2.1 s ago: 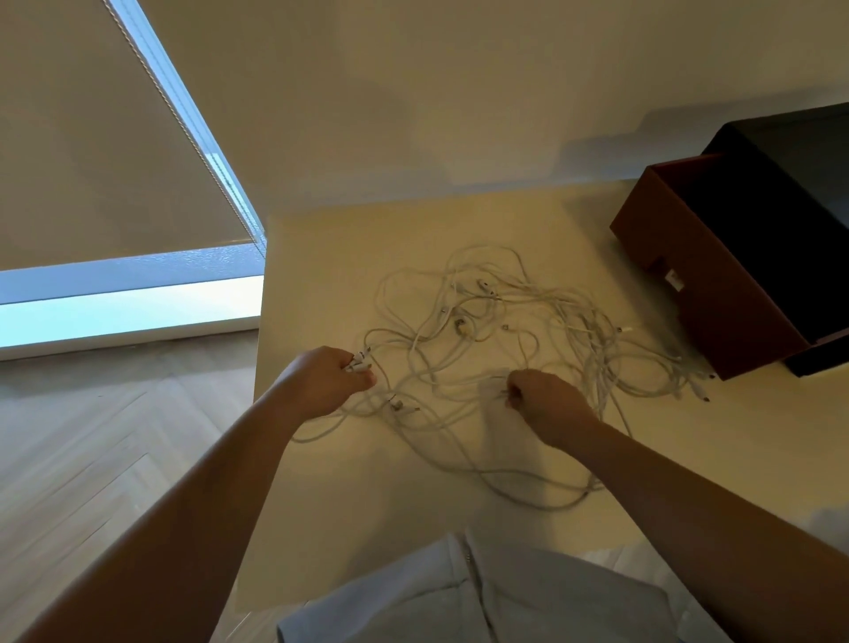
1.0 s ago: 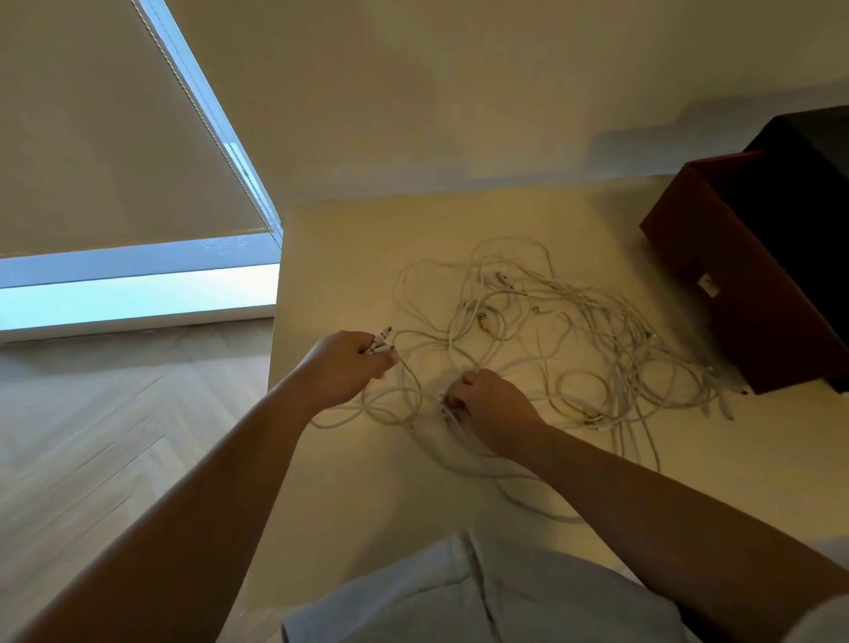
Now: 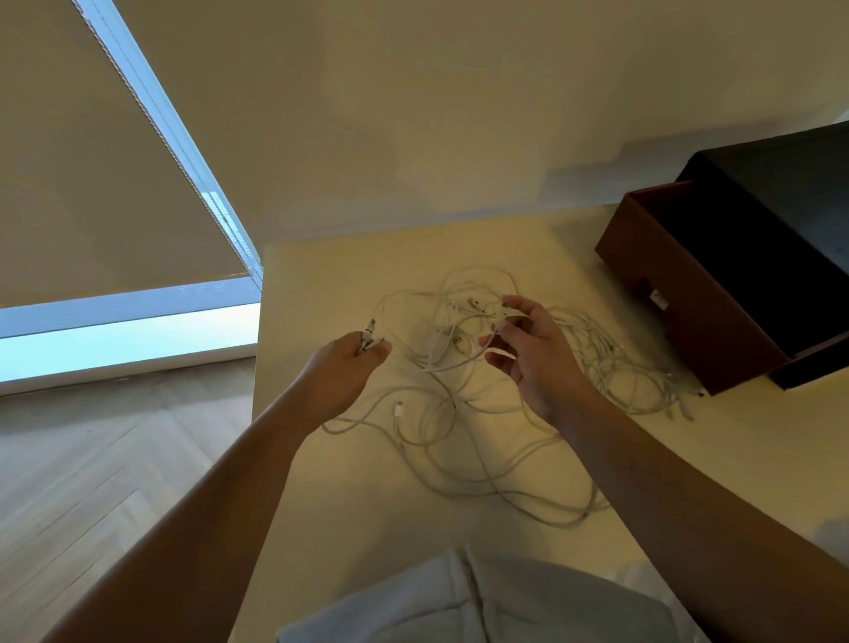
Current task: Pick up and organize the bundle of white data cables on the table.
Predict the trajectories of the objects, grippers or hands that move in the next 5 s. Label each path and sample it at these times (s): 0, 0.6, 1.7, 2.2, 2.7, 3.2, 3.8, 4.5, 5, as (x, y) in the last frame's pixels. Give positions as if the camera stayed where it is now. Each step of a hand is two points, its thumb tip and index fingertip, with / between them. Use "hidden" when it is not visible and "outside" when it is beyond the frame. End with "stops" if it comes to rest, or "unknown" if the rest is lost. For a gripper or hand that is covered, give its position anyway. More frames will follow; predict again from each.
bundle of white data cables: (458, 378) (456, 387) (465, 395) (455, 403) (439, 381) (455, 376) (477, 387) (472, 364) (484, 371)
left hand: (385, 339)/(370, 366) (418, 297)/(423, 338) (418, 289)/(446, 302) (379, 262)/(402, 292) (322, 243)/(350, 272) (356, 269)/(373, 300) (445, 320)/(441, 340) (331, 211)/(326, 248) (417, 288)/(399, 321)
right hand: (498, 323)/(497, 303) (466, 316)/(455, 326) (440, 352)/(461, 328) (403, 351)/(400, 345) (433, 368)/(441, 373) (467, 340)/(464, 338) (466, 329)/(461, 334) (508, 342)/(504, 350) (499, 314)/(498, 312)

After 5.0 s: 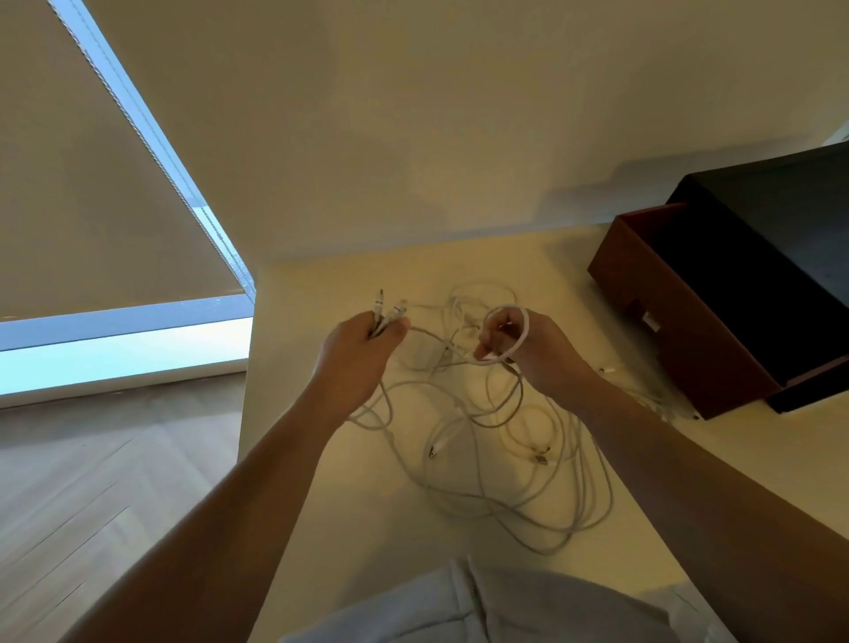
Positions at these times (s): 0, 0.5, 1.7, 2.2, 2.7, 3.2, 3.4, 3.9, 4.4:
bundle of white data cables: (471, 398) (476, 407) (473, 384) (469, 385) (460, 381) (473, 370) (480, 368) (499, 370) (498, 380)
left hand: (403, 315)/(385, 347) (445, 312)/(422, 357) (393, 290)/(391, 305) (368, 290)/(369, 304) (357, 289)/(361, 300) (366, 301)/(364, 320) (375, 304)/(372, 324) (410, 302)/(403, 294) (479, 295)/(466, 266)
right hand: (487, 340)/(485, 338) (465, 380)/(469, 375) (524, 367)/(508, 347) (519, 365)/(518, 336) (532, 343)/(524, 333) (550, 293)/(547, 296) (571, 281)/(561, 288) (555, 284)/(551, 285) (502, 312)/(490, 316)

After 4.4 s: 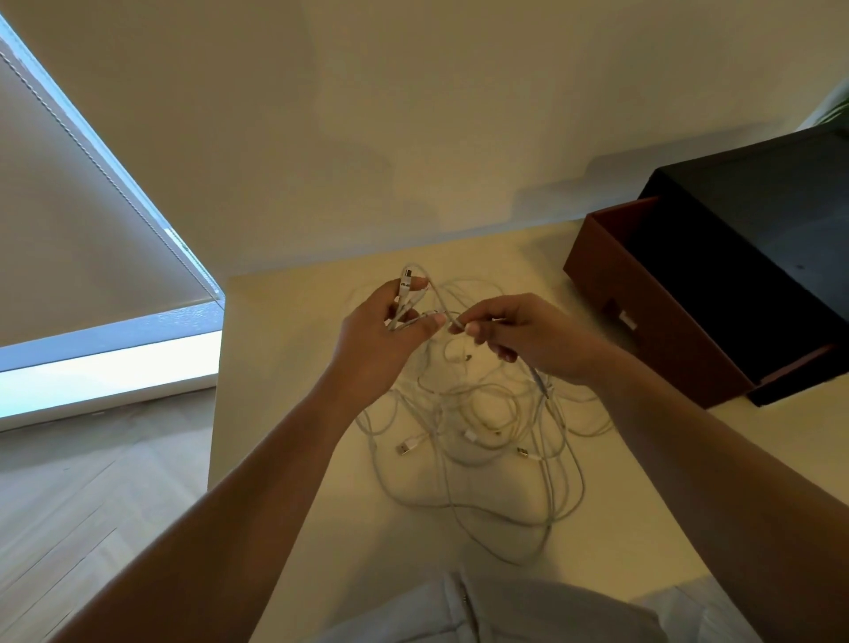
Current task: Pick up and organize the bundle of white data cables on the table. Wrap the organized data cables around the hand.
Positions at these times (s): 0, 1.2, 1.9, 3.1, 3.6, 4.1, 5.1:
bundle of white data cables: (464, 398) (447, 385) (388, 403) (402, 409) (414, 416) (419, 421) (440, 333)
left hand: (440, 310)/(426, 279) (336, 307)/(356, 324) (259, 268)/(254, 321) (272, 305)/(280, 340) (418, 390)/(430, 418) (415, 407)/(418, 435) (294, 272)/(303, 310)
right hand: (466, 326)/(453, 331) (376, 413)/(358, 369) (381, 435)/(393, 447) (444, 435)/(442, 453) (444, 419)/(442, 428) (436, 426)/(460, 431) (603, 294)/(591, 308)

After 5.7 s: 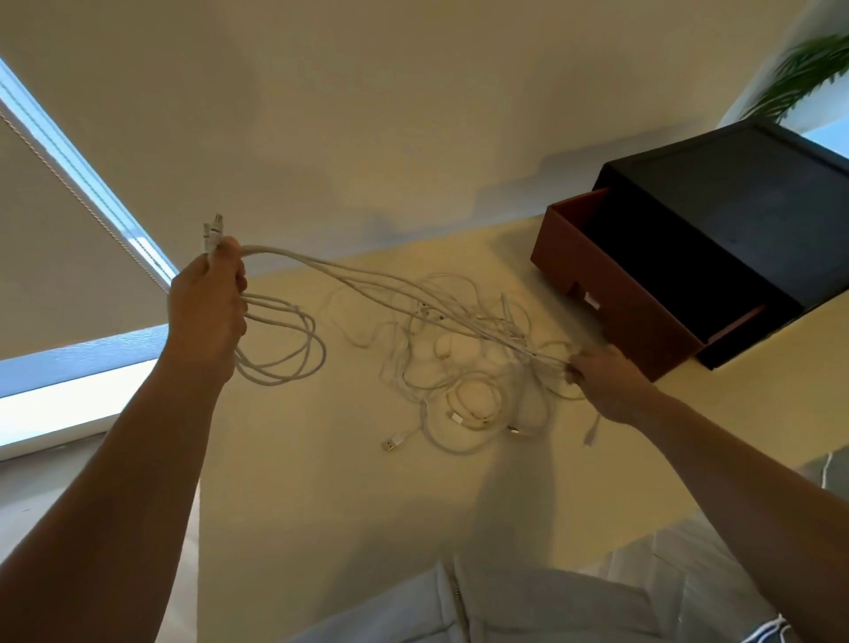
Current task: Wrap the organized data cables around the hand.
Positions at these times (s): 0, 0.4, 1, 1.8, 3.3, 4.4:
bundle of white data cables: (418, 308) (418, 309) (422, 403) (432, 426) (409, 402) (452, 392)
left hand: (230, 234)/(243, 269) (244, 236)/(254, 270) (327, 356)/(302, 377) (358, 426)/(330, 410) (342, 345)/(339, 374) (374, 353)/(378, 373)
right hand: (568, 367)/(569, 379) (594, 275)/(583, 283) (562, 440)/(574, 431) (541, 434)/(531, 414) (431, 381)/(422, 365) (517, 350)/(513, 351)

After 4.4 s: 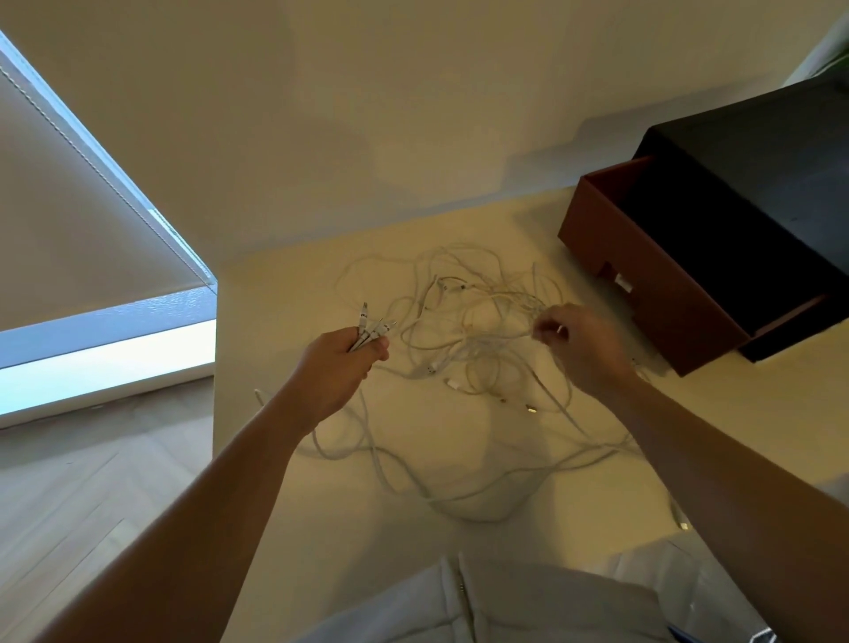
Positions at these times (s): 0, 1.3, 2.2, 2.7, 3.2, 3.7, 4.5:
bundle of white data cables: (464, 378) (467, 372) (464, 381) (465, 384) (454, 379) (449, 371) (444, 362)
left hand: (383, 335)/(387, 356) (378, 334)/(381, 354) (374, 328)/(376, 348) (377, 338)/(379, 358) (396, 340)/(399, 363) (386, 333)/(381, 329) (381, 329)/(380, 319)
right hand: (537, 335)/(532, 336) (565, 313)/(548, 307) (562, 403)/(550, 408) (526, 408)/(525, 398) (473, 370)/(460, 365) (474, 389)/(473, 390) (521, 305)/(534, 305)

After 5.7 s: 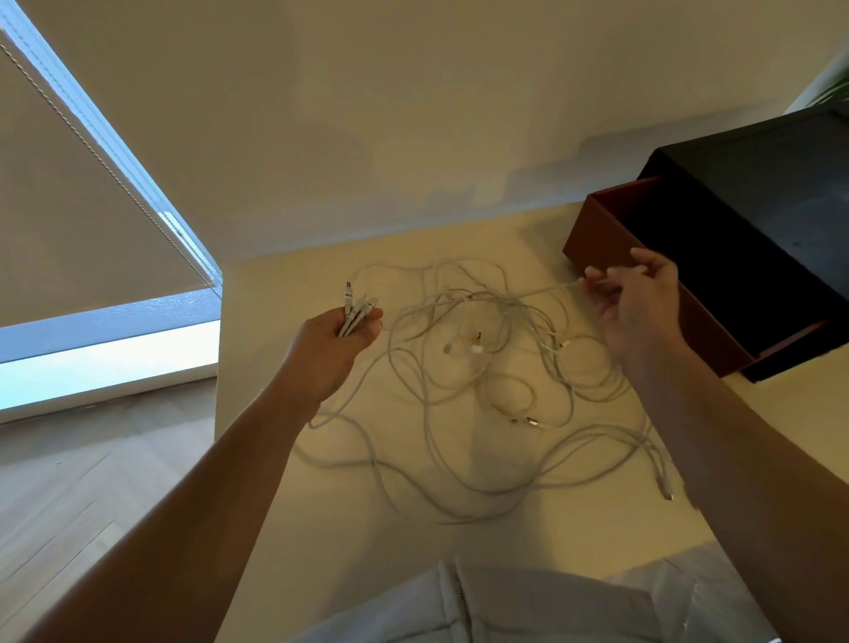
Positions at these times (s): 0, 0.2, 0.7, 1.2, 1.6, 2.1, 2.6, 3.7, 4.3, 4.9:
bundle of white data cables: (451, 378) (461, 370) (430, 387) (410, 392) (399, 388) (400, 378) (399, 378) (422, 389) (451, 398) (450, 390)
left hand: (373, 322)/(376, 313) (370, 306)/(383, 310) (374, 277)/(406, 280) (370, 275)/(402, 303) (349, 279)/(373, 294) (297, 259)/(312, 290) (249, 252)/(267, 285) (372, 287)/(354, 323) (415, 308)/(424, 331) (397, 300)/(407, 321)
right hand: (608, 280)/(629, 252) (611, 228)/(639, 186) (440, 272)/(435, 281) (393, 310)/(400, 307) (380, 348)/(390, 342) (433, 360)/(433, 368) (475, 346)/(473, 341) (454, 316)/(449, 314) (479, 376)/(474, 372) (511, 325)/(510, 327)

